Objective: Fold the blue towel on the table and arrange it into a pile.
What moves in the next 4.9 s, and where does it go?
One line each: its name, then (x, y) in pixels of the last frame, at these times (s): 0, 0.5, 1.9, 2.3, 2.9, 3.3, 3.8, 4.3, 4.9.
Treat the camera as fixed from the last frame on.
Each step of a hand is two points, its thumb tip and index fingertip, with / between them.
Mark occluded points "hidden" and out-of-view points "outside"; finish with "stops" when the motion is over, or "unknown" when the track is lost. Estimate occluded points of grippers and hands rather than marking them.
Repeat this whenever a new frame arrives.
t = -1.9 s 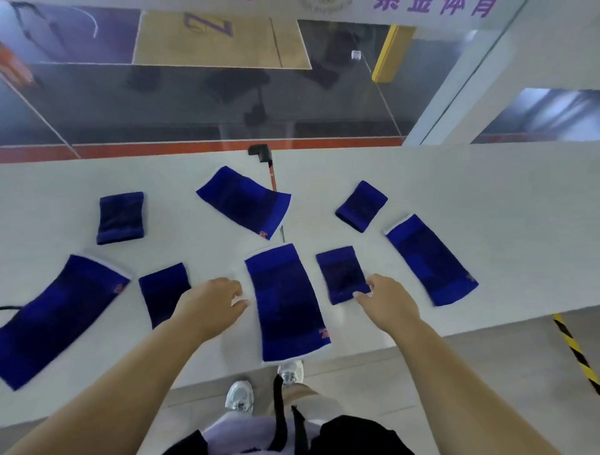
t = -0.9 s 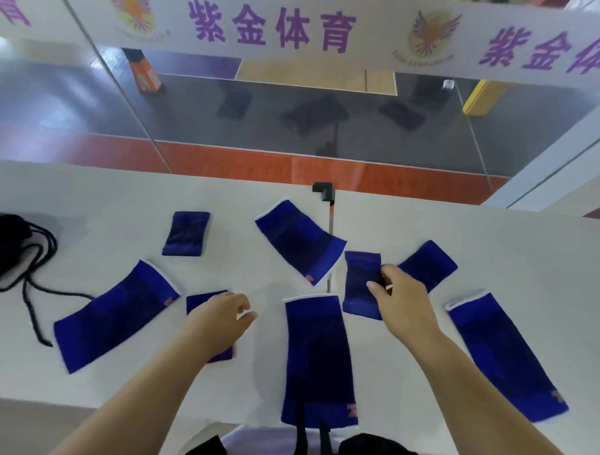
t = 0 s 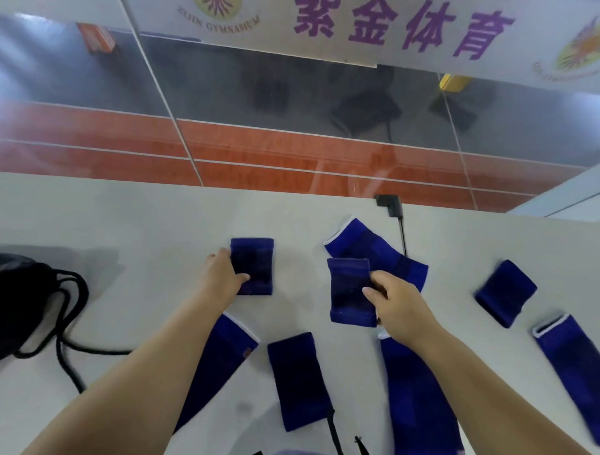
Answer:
small blue cloth band: (352, 292) (300, 278) (295, 290) (285, 296) (284, 286) (247, 244) (242, 243) (236, 236) (240, 232)
small blue cloth band: (252, 265) (270, 289) (295, 297) (285, 300) (286, 290) (249, 247) (243, 247) (235, 242) (240, 236)
left hand: (247, 276)/(231, 258) (256, 284)/(261, 294) (264, 284)/(277, 281) (281, 308)/(273, 290) (262, 317)/(281, 295) (220, 285)/(234, 259) (227, 246)/(233, 237) (213, 329)/(214, 313) (224, 233)/(216, 235)
right hand: (366, 287)/(366, 296) (320, 275)/(308, 272) (318, 285)/(306, 279) (301, 304)/(297, 292) (303, 278)/(308, 268) (302, 261)/(302, 258) (298, 279)/(300, 274) (286, 339)/(289, 321) (270, 242)/(281, 248)

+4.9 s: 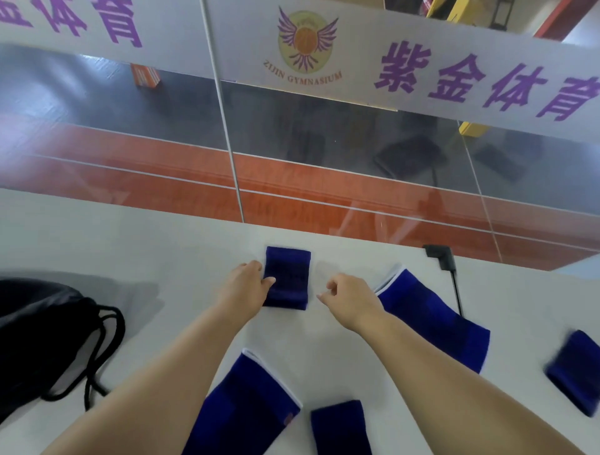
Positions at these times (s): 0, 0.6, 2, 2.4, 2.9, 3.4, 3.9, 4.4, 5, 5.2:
small blue cloth band: (287, 277) (291, 284) (280, 297) (281, 297) (273, 278) (265, 280) stops
small blue cloth band: (287, 281) (291, 288) (280, 300) (281, 300) (274, 281) (264, 285) stops
long blue cloth sleeve with white trim: (243, 413) (243, 413) (243, 413) (243, 413) (243, 413) (243, 413) (232, 429) (313, 424) outside (377, 445)
left hand: (270, 276)/(260, 277) (280, 283)/(275, 281) (266, 293)/(264, 284) (265, 322)/(279, 304) (252, 315)/(263, 297) (247, 372)/(245, 345) (233, 441)/(217, 414) (336, 454)/(327, 442) outside outside/(403, 431)
right hand: (320, 290)/(329, 297) (300, 290)/(308, 287) (313, 295)/(318, 291) (320, 297)/(322, 296) (332, 303)/(335, 303) (342, 382)/(343, 353) outside/(393, 440) outside outside outside

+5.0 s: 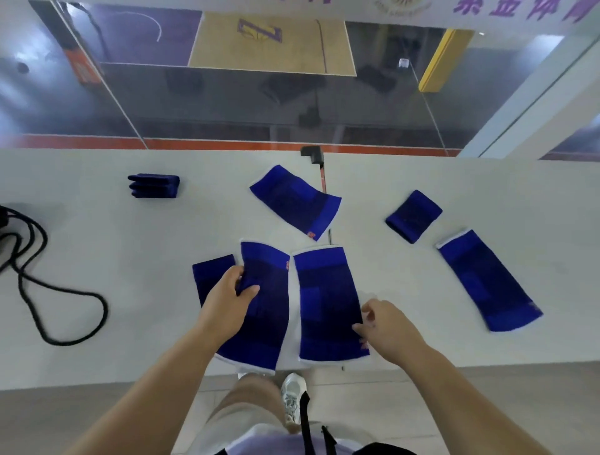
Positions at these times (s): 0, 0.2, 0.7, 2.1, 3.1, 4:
long blue cloth sleeve with white trim: (260, 306) (259, 292) (260, 274) (294, 279) (294, 295) (302, 302)
long blue cloth sleeve with white trim: (329, 304) (329, 304) (331, 298) (380, 273) (300, 285) (306, 293)
left hand: (255, 283)/(249, 272) (254, 268)/(251, 257) (258, 247)/(256, 238) (343, 280)/(344, 291) (288, 264)/(290, 246) (292, 274)/(289, 272)
right hand: (355, 322)/(362, 309) (351, 308)/(361, 295) (354, 293)/(357, 274) (386, 255)/(388, 261) (328, 280)/(328, 263) (326, 282)/(330, 286)

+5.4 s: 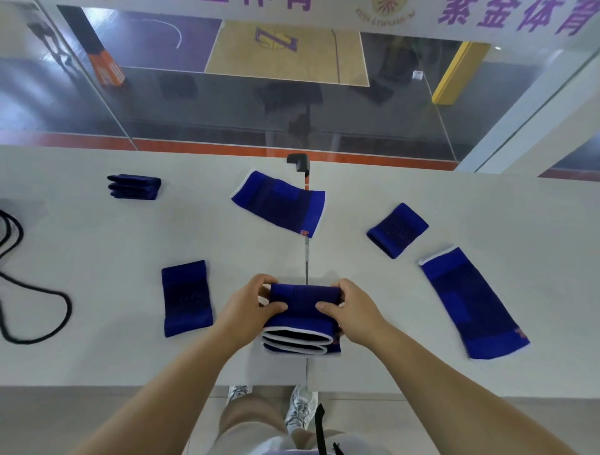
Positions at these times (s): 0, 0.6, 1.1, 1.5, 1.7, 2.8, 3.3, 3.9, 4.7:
long blue cloth sleeve with white trim: (302, 319) (308, 319) (260, 273) (221, 236) (210, 222) (197, 190) stops
long blue cloth sleeve with white trim: (302, 315) (309, 316) (262, 271) (222, 235) (211, 220) (198, 188) stops
short dark blue cloth band: (187, 298) (187, 298) (187, 298) (187, 298) (187, 298) (180, 295) (203, 284) (312, 252) (343, 263)
left hand: (284, 302)/(280, 283) (295, 371)/(304, 350) (248, 292)/(266, 269) (207, 257)/(224, 236) (181, 266)/(199, 245) (179, 271)/(172, 248) (201, 265)/(203, 260) (303, 248)/(305, 233) (331, 254)/(333, 249)
right hand: (318, 300)/(325, 294) (333, 289)/(338, 282) (317, 262)/(323, 260) (284, 227)/(285, 207) (281, 228)/(284, 207) (238, 247)/(244, 245) (239, 269)/(248, 265) (334, 252)/(332, 255) (403, 231)/(420, 223)

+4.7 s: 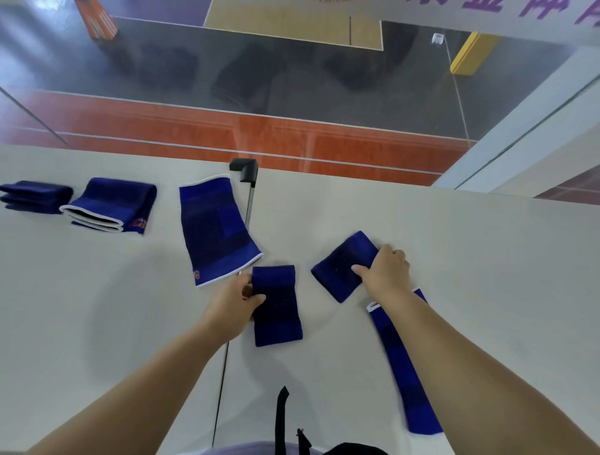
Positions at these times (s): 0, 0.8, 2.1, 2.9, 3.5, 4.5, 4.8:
short dark blue cloth band: (277, 305) (280, 316) (252, 316) (108, 303) (49, 296) (32, 230) (25, 234)
short dark blue cloth band: (344, 266) (284, 313) (253, 311) (116, 298) (56, 293) (35, 227) (26, 230)
left hand: (261, 295)/(266, 287) (253, 277)/(272, 290) (240, 337)/(240, 292) (88, 295)/(89, 284) (28, 313)/(50, 302) (17, 262)/(18, 247) (21, 262)/(26, 266)
right hand: (356, 265)/(379, 254) (295, 295)/(290, 290) (260, 330)/(255, 288) (108, 286)/(113, 285) (71, 276)/(87, 271) (65, 263)/(79, 260) (81, 286)/(104, 274)

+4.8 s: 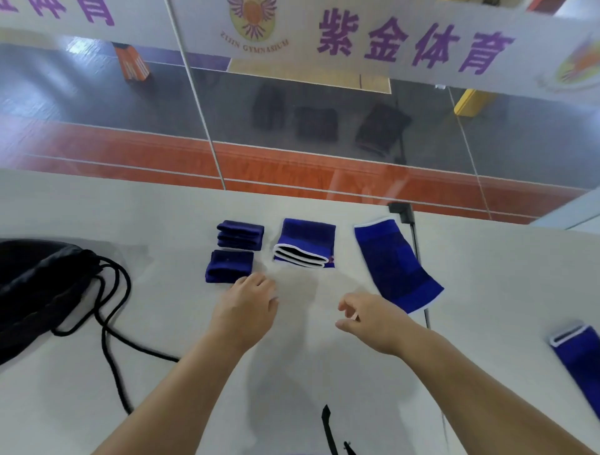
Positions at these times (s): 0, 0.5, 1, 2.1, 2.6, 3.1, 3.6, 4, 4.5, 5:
flared blue cloth sleeve with white trim: (396, 265) (396, 265) (430, 277) (521, 341) (511, 340) (508, 334) (516, 336) (536, 337) (514, 341) (520, 348)
long blue cloth sleeve with white trim: (580, 363) (580, 363) (580, 363) (592, 385) (530, 379) (520, 377) (531, 363) (498, 329) (483, 337) (487, 343)
left hand: (275, 296)/(268, 299) (375, 308)/(366, 287) (454, 322)/(443, 291) (539, 377)/(526, 356) (506, 360)/(498, 353) (525, 366)/(496, 346) (536, 363)/(536, 361) (506, 327)/(515, 318) (495, 334)/(472, 314) (492, 333)/(487, 332)
right hand: (334, 319)/(336, 307) (459, 357)/(455, 337) (551, 362)/(546, 352) outside outside/(593, 369) (575, 385)/(566, 369) outside/(591, 352) (556, 336)/(545, 315) (535, 346)/(533, 334) (536, 342)/(540, 339)

